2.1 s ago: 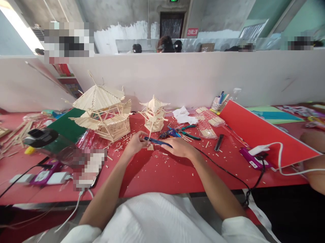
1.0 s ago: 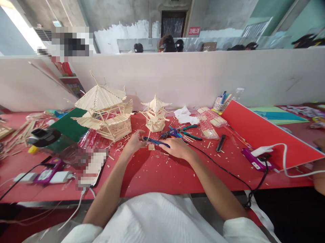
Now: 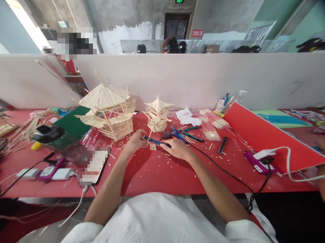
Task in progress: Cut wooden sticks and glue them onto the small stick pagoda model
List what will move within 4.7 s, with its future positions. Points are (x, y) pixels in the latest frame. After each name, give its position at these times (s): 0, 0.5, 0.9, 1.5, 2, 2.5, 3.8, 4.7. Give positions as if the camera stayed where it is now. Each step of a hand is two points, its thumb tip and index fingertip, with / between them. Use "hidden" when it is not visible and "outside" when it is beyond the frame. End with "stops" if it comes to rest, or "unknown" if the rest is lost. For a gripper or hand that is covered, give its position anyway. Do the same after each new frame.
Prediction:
left hand: (151, 143)/(147, 135) (151, 144)/(146, 135) (151, 144)/(146, 136) (151, 144)/(147, 136) (151, 145)/(147, 136) (150, 144)/(147, 136) (150, 144)/(147, 136) (149, 145)/(148, 146)

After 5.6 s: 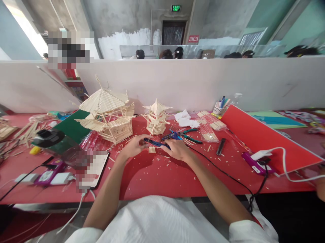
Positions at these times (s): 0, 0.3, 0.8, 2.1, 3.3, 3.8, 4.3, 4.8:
blue-handled cutting pliers: (157, 143) (156, 144) (159, 143) (180, 141) stops
left hand: (149, 145)/(153, 139) (148, 146)/(153, 140) (149, 145)/(152, 140) (146, 147)/(148, 147) (146, 152)/(152, 147) (148, 152)/(153, 148) stops
right hand: (161, 146)/(166, 147) (160, 146)/(165, 149) (163, 144)/(169, 147) (179, 139)/(184, 131) (155, 152)/(152, 147) stops

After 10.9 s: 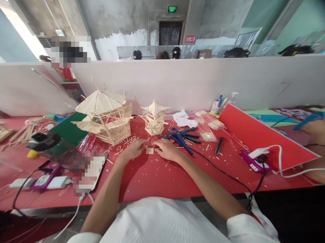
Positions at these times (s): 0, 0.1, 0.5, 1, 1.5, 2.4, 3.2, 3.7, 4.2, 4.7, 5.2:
thin wooden stick: hidden hidden (152, 136) (157, 140) (158, 138) (158, 139) (158, 139) (160, 138) (157, 137) (156, 138) (153, 141)
left hand: (146, 146)/(150, 143) (145, 143)/(149, 142) (149, 146)/(153, 145) (152, 149)/(151, 147) (152, 145)/(151, 146) (150, 145)/(152, 148) (146, 144)/(149, 145) (146, 154)/(150, 147) (152, 147)/(153, 138) (153, 145)/(154, 138) (152, 143)/(151, 145)
right hand: (156, 150)/(152, 147) (157, 148)/(153, 146) (156, 144)/(153, 143) (155, 142)/(155, 143) (156, 140)/(156, 140) (155, 144)/(157, 140) (155, 143)/(157, 141) (156, 143)/(156, 139) (155, 144)/(155, 142) (154, 145)/(154, 146) (152, 148)/(154, 149)

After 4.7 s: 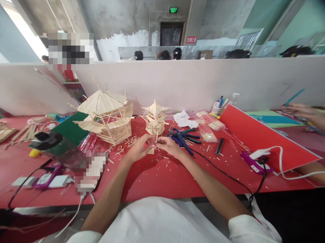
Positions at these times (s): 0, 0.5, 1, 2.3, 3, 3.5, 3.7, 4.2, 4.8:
thin wooden stick: (157, 138) (154, 141) (155, 140) (160, 136) (163, 135) stops
left hand: (154, 145)/(155, 139) (153, 143)/(152, 145) (150, 147)/(152, 147) (156, 145)/(159, 141) (155, 145)/(158, 142) (155, 144)/(158, 143) stops
right hand: (154, 145)/(155, 146) (153, 148)/(155, 149) (153, 146)/(155, 147) (156, 142)/(157, 143) (156, 142)/(157, 141) (156, 143)/(158, 142) (156, 143)/(157, 140) (157, 142)/(159, 140) (157, 142)/(160, 140)

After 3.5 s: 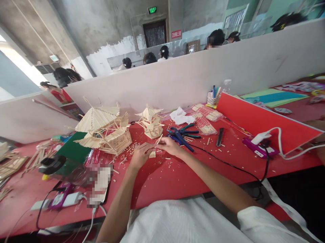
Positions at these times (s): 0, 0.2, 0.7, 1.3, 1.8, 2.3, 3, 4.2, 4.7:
thin wooden stick: (159, 139) (159, 140) (159, 140) (160, 140) (159, 140) (160, 138) (160, 142) (158, 132) (157, 135)
left hand: (153, 148)/(157, 147) (154, 148)/(156, 147) (153, 147)/(156, 146) (154, 147)/(154, 147) (153, 146)/(153, 147) (154, 147)/(154, 149) (149, 146)/(154, 143) (152, 141)/(155, 140) (150, 142)/(153, 142)
right hand: (154, 147)/(156, 146) (154, 147)/(156, 144) (155, 146)/(157, 144) (155, 146)/(158, 143) (155, 145)/(156, 143) (155, 143)/(157, 144) (154, 142)/(154, 144) (153, 136)/(155, 137) (153, 136)/(154, 138)

